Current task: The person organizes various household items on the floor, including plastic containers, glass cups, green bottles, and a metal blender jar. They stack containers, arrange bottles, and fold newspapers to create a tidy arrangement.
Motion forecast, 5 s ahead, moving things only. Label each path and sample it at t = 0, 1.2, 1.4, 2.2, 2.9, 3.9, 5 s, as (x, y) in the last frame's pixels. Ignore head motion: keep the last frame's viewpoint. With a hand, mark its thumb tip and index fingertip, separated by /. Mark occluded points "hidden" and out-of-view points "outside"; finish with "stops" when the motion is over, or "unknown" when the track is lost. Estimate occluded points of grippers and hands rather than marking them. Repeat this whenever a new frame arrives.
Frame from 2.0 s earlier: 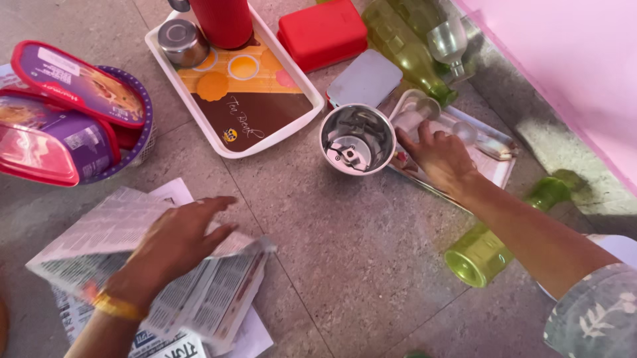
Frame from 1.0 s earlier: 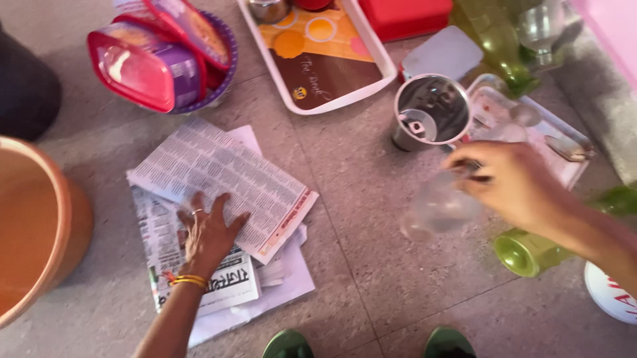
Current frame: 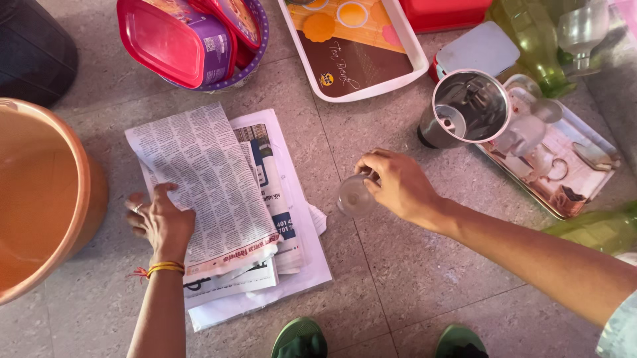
stack of newspapers: (211, 204) (217, 175) stops
frosted stemmed glass: (526, 131) (531, 106) (531, 123) (425, 202) (399, 194) (401, 203) (401, 203)
clear stemmed glass: (581, 30) (581, 30) (581, 30) (581, 30) (581, 30) (581, 30) (594, 40)
left hand: (187, 221)/(174, 191) (323, 174)/(323, 145) (332, 185)/(332, 158) (356, 226)/(356, 172) (360, 223)/(356, 172) (601, 112)/(604, 52) (611, 60)/(565, 51)
right hand: (365, 183)/(361, 173) (517, 134)/(529, 104) (546, 132)/(551, 111) (444, 198)/(430, 178) (417, 190)/(405, 170) (585, 91)/(586, 81) (564, 65)/(559, 66)

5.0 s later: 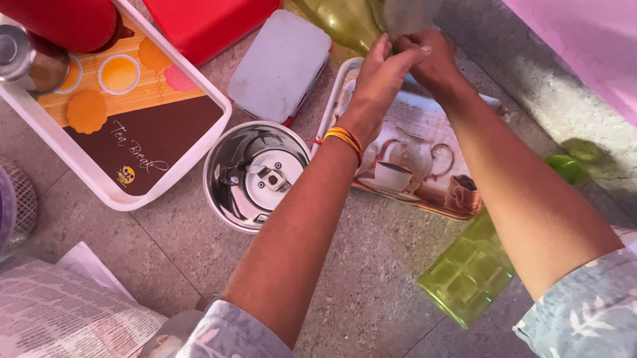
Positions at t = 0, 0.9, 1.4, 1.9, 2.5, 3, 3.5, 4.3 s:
clear stemmed glass: (408, 15) (426, 14) (451, 9) (443, 172) outside outside outside outside
left hand: (423, 51)/(386, 35) (418, 47)/outside (440, 40)/outside (414, 269)/(392, 93) outside outside outside outside
right hand: (400, 42)/(399, 42) (403, 32)/outside (415, 38)/outside (386, 260)/(484, 138) outside outside outside outside

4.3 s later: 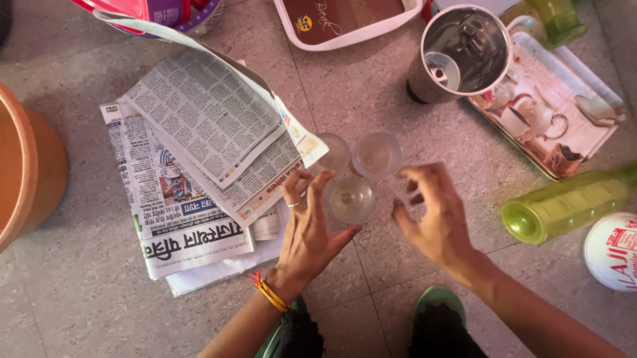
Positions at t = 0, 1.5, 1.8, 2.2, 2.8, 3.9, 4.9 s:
white plastic tub with red lettering: (613, 252) (613, 252) (621, 221) (606, 220) (616, 237) (604, 82) (331, 72)
left hand: (357, 228)/(329, 171) (498, 226)/(531, 161) (604, 239)/(622, 177) (613, 240)/(590, 194) outside/(624, 211) outside/(541, 40) (352, 92)/outside
right hand: (391, 201)/(397, 175) outside outside outside outside outside (393, 80)/outside

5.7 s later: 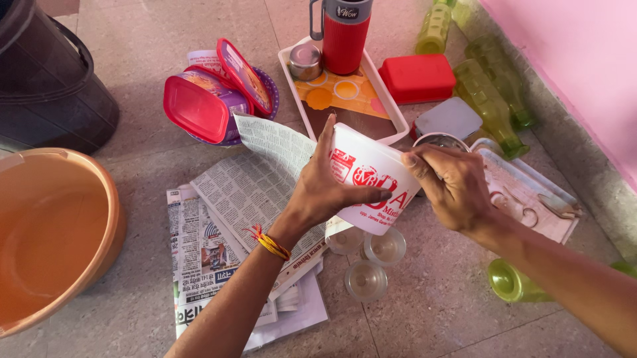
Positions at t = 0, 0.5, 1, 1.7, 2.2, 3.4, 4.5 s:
white plastic tub with red lettering: (370, 180) (378, 184) (324, 152) (126, 99) (178, 137) (164, 137) (164, 132)
clear round plastic lid: (378, 144) (415, 131) (423, 127) (244, 229) (324, 135) (245, 87) (245, 87)
left hand: (385, 198)/(327, 119) (389, 212)/(340, 111) (326, 158)/(273, 113) (104, 110)/(85, 112) (155, 145)/(145, 157) (105, 156)/(155, 136) (105, 155)/(155, 132)
right hand: (408, 156)/(405, 158) (456, 97)/(438, 119) (467, 109)/(447, 117) (263, 216)/(263, 214) (348, 114)/(347, 115) (257, 98)/(257, 97) (209, 278)/(203, 192)

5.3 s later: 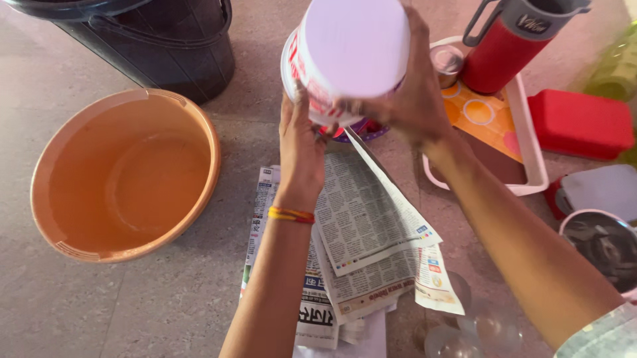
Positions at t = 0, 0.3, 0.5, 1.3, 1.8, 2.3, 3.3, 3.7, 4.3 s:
stack of newspapers: (348, 244) (348, 244) (348, 244) (348, 244) (348, 244) (324, 244) (314, 252) (308, 248) (267, 246)
white plastic tub with red lettering: (345, 58) (338, 53) (336, 52) (341, 59) (336, 83) stops
left hand: (298, 90)/(304, 82) (315, 79)/(297, 62) (312, 72)/(295, 59) (305, 82)/(295, 67) (294, 116)/(293, 100) (349, 196)/(343, 191) (287, 247)/(248, 236) (288, 247)/(246, 221) (247, 221)/(244, 206)
right hand: (339, 116)/(397, 8) (339, 55)/(367, 13) (345, 44)/(364, 7) (378, 38)/(369, 33) (412, 123)/(415, 127) (375, 236)/(361, 216) (351, 262)/(353, 244) (328, 257)/(339, 228) (283, 275)/(281, 230)

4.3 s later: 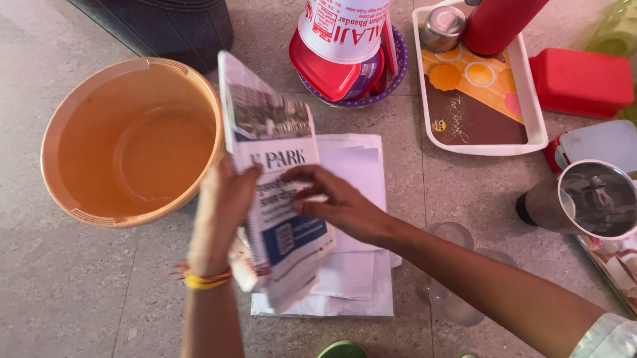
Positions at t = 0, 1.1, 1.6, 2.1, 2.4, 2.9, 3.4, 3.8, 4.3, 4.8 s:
stack of newspapers: (279, 184) (309, 207) (310, 205) (292, 206) (265, 216) (257, 215) (280, 213) stops
frosted stemmed glass: (448, 242) (448, 242) (448, 242) (448, 242) (448, 242) (448, 242) (448, 242) (437, 236) (388, 191) (349, 157)
frosted stemmed glass: (494, 264) (494, 264) (494, 264) (494, 264) (494, 264) (494, 264) (494, 264) (481, 252) (457, 235) (434, 195)
clear stemmed glass: (460, 301) (460, 301) (460, 301) (460, 301) (460, 301) (460, 301) (460, 301) (440, 291) (389, 242) (354, 204)
left hand: (257, 163)/(253, 150) (277, 182)/(281, 178) (284, 198)/(250, 180) (261, 205)/(237, 192) (236, 213)/(206, 200) (262, 200)/(222, 182) (446, 284)/(440, 220) (430, 270)/(433, 251) (379, 221)/(386, 204) (344, 192)/(352, 167)
right hand: (296, 207)/(291, 172) (351, 196)/(352, 191) (361, 207)/(384, 186) (332, 216)/(350, 187) (311, 227)/(320, 201) (351, 206)/(337, 186) (464, 293)/(451, 251) (461, 281)/(456, 250) (448, 264)/(444, 221) (449, 218)/(423, 199)

